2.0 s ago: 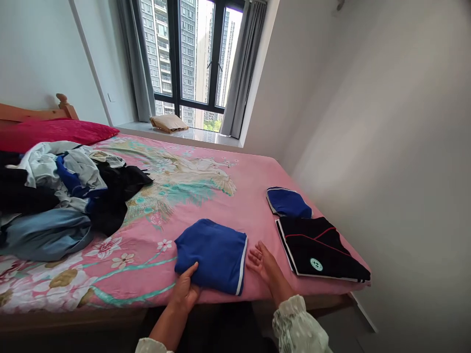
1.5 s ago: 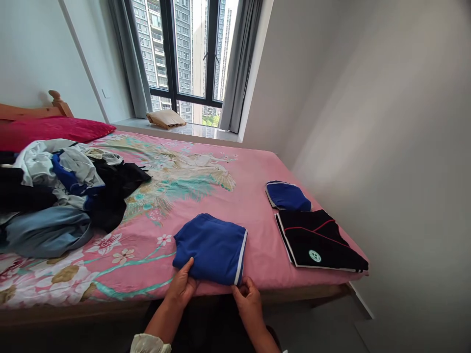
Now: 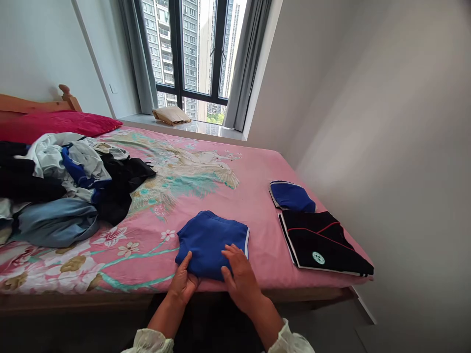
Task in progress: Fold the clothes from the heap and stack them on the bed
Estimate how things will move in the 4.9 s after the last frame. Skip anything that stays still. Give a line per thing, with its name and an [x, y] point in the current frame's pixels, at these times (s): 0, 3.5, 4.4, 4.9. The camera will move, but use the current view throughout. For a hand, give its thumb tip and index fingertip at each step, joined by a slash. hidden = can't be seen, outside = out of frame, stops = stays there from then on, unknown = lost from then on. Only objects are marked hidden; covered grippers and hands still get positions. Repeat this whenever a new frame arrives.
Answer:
blue shorts with white stripes: [212, 245] [293, 182] [231, 239] [238, 260]
left hand: [195, 252]/[194, 245] [248, 244]/[250, 233] [233, 248]/[229, 245] unknown
right hand: [227, 269]/[223, 254] [300, 173]/[300, 170] [270, 245]/[270, 244] [265, 256]/[264, 252]

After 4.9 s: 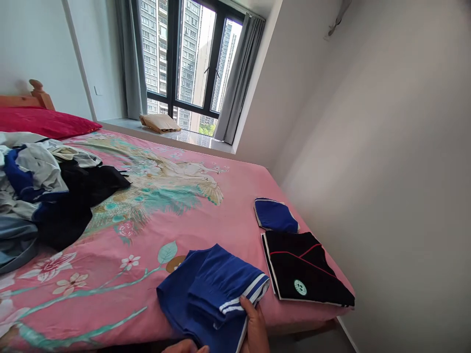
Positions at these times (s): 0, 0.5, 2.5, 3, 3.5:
blue shorts with white stripes: [212, 297] [220, 288] hidden [224, 325] [270, 301]
right hand: [243, 292]/[243, 284] [275, 277]/[267, 258] [267, 304]/[266, 320] unknown

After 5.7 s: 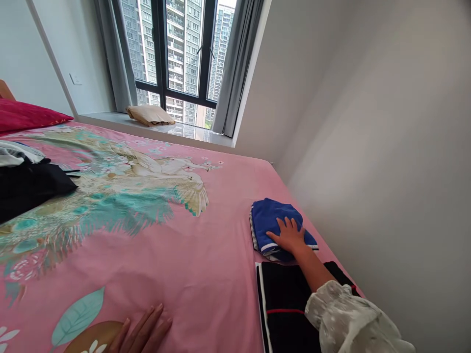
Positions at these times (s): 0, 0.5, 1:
right hand: [270, 229]/[277, 218] [293, 224]/[306, 225] [251, 233]/[261, 226]

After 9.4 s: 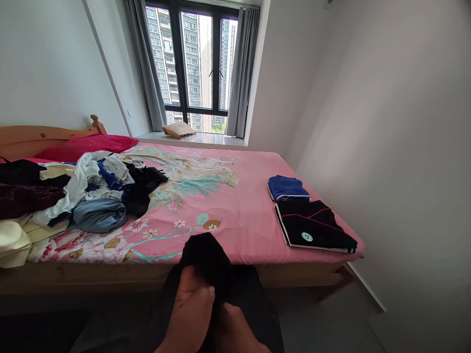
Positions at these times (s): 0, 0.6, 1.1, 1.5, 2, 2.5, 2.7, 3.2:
black garment with white label: [208, 267] [231, 292] [238, 298] [232, 297] [235, 292] [232, 287] [233, 279] [216, 278]
right hand: [213, 319]/[214, 312] [264, 271]/[259, 263] [265, 265]/[250, 264] [260, 276]/[250, 264] [271, 274]/[270, 264] [272, 267]/[268, 261] [269, 257]/[265, 253] [265, 247]/[258, 237]

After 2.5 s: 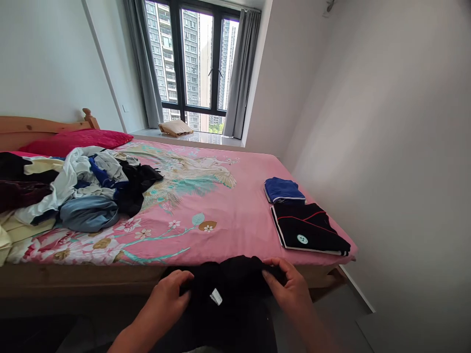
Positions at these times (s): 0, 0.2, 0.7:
black garment with white label: [228, 292] [229, 285] [212, 283]
left hand: [186, 289]/[194, 280] [193, 274]/[196, 268] [171, 244]/[174, 238]
right hand: [269, 272]/[265, 265] [266, 262]/[262, 257] [263, 251]/[256, 241]

